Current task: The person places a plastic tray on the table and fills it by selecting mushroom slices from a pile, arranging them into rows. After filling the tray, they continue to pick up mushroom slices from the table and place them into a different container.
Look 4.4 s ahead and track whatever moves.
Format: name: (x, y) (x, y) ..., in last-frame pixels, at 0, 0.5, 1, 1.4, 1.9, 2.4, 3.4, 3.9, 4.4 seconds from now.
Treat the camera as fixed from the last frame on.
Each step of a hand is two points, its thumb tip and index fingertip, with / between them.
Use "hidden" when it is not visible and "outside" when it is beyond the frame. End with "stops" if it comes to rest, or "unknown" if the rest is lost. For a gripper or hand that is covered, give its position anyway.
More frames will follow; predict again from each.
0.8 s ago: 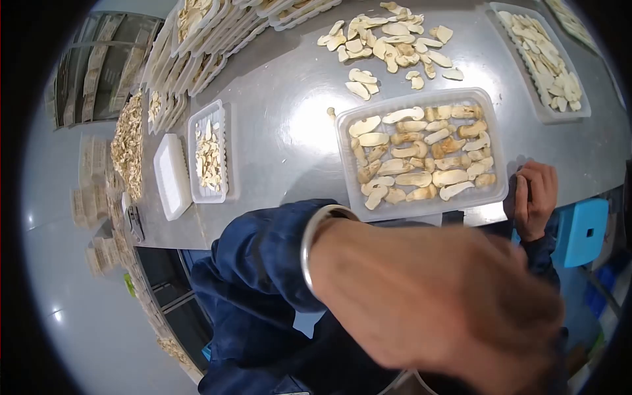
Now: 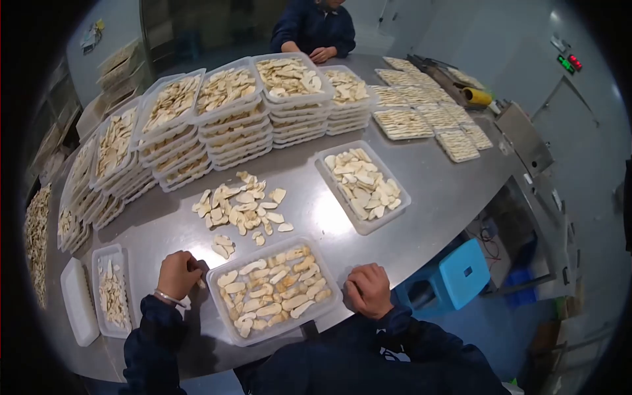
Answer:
curved pale mushroom slice: (224, 240) (224, 240) (224, 240) (224, 240) (224, 240) (222, 241) (231, 276) stops
short cream mushroom slice: (229, 249) (229, 249) (229, 249) (229, 249) (229, 249) (229, 249) (229, 243) (240, 258) (246, 264)
left hand: (200, 271)/(191, 270) (197, 277)/(186, 279) (194, 284)/(192, 278) (225, 302)/(229, 294) (205, 245)/(209, 235) (216, 245)/(215, 239) (216, 244)/(219, 235) (229, 256)/(231, 253) (229, 248)/(231, 241)

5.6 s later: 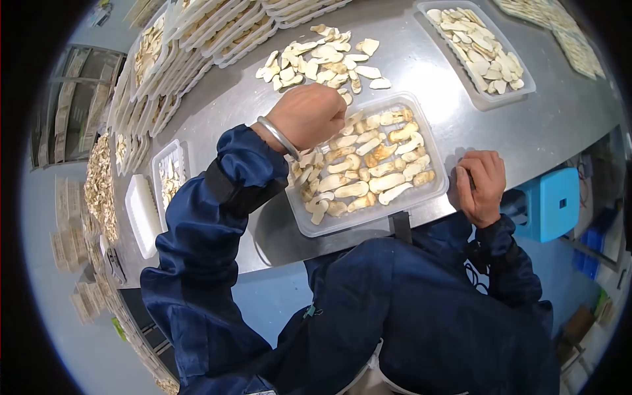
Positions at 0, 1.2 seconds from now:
left hand: (337, 122)/(331, 119) (318, 52)/(318, 43)

